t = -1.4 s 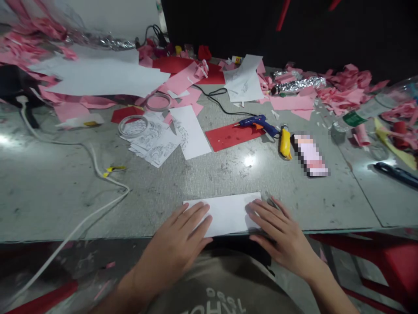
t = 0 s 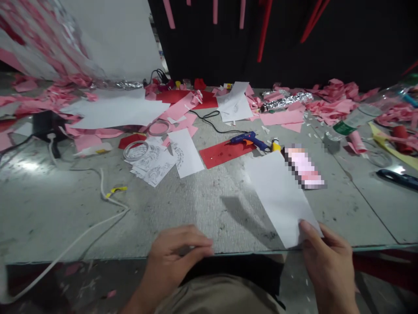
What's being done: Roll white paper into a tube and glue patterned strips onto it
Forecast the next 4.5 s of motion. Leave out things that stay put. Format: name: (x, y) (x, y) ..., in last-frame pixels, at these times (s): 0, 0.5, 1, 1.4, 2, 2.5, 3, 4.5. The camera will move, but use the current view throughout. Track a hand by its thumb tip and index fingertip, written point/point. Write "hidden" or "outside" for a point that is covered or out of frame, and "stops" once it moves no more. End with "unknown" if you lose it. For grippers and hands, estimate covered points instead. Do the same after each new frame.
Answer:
plain white paper sheet: (282, 197) (215, 229) (220, 223) (221, 224) (219, 224) (219, 217) (216, 211) (220, 211)
left hand: (210, 245)/(213, 250) (176, 236)/(192, 234) (191, 239)/(198, 235) (191, 239)/(200, 235) (188, 241)/(199, 236) (193, 237)/(201, 226) (191, 233)/(200, 230) (196, 228)/(204, 222)
right hand: (298, 225)/(295, 226) (262, 235)/(242, 230) (254, 237)/(239, 225) (255, 240)/(240, 226) (248, 240)/(236, 229) (254, 232)/(235, 226) (245, 226)/(232, 223) (243, 226)/(233, 222)

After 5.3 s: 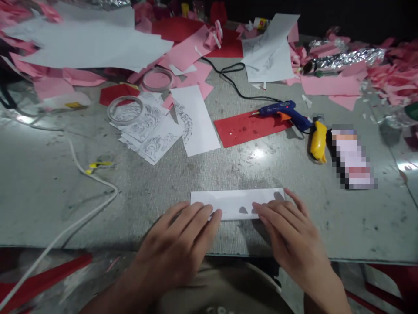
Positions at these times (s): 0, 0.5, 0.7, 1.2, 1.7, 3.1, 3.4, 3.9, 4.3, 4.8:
left hand: (205, 230)/(219, 214) (205, 228)/(217, 211) (204, 228)/(222, 212) (207, 221)/(223, 208) (206, 218)/(222, 206) (206, 210)/(222, 199) (206, 210)/(222, 200) (213, 214)/(226, 202) (217, 216)/(233, 204) (212, 213)/(232, 204)
right hand: (272, 223)/(253, 213) (262, 227)/(242, 213) (261, 226)/(241, 209) (267, 225)/(240, 204) (263, 221)/(239, 202) (261, 213)/(242, 196) (264, 217)/(245, 199) (266, 221)/(248, 205) (273, 210)/(263, 191) (273, 122)/(289, 125)

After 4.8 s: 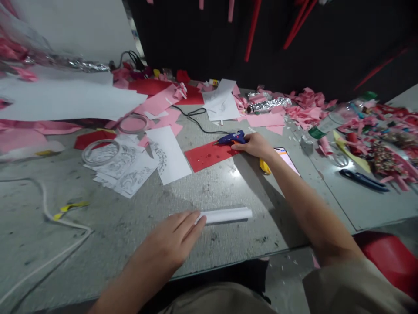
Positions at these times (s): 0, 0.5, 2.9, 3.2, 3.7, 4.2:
plain white paper sheet: (212, 216) (212, 217) (202, 220) (200, 219) (203, 220) (206, 221)
blue hot glue gun: (237, 138) (255, 116) (213, 199) (213, 199) (214, 199) (217, 200)
left hand: (188, 231)/(205, 218) (190, 230)/(205, 219) (197, 244)/(206, 229) (190, 250)/(205, 232) (199, 250)/(206, 227) (201, 255)/(208, 232)
right hand: (231, 147)/(243, 148) (239, 128)/(246, 133) (209, 216)/(221, 208) (206, 216)/(221, 206) (212, 211)/(221, 206) (221, 209)/(222, 204)

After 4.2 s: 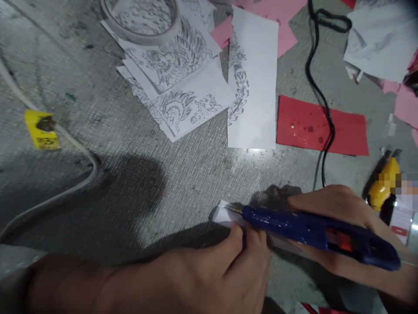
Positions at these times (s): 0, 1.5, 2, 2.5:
blue hot glue gun: (321, 233) hidden (400, 246) (359, 249)
left hand: (262, 303)/(269, 256) (252, 284)/(272, 246) (238, 277)/(270, 246) (234, 278)/(260, 247)

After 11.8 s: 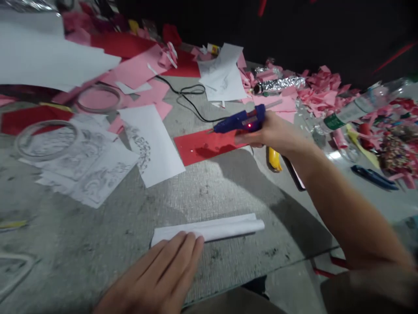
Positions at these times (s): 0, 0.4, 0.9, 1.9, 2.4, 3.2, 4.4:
plain white paper sheet: (209, 230) (210, 230) (209, 229) (209, 227) (209, 225) (219, 208) (218, 190)
blue hot glue gun: (247, 120) (242, 119) (242, 130) stops
left hand: (175, 268)/(201, 243) (174, 275)/(202, 245) (183, 278)/(201, 247) (175, 259)/(194, 237) (179, 250)/(197, 227) (185, 219)/(199, 203) (186, 206)/(180, 187)
right hand: (227, 136)/(235, 137) (238, 123)/(243, 133) (245, 246)/(230, 243) (242, 232)/(221, 228) (236, 231)/(224, 227) (233, 188)/(222, 194) (242, 193)/(235, 182)

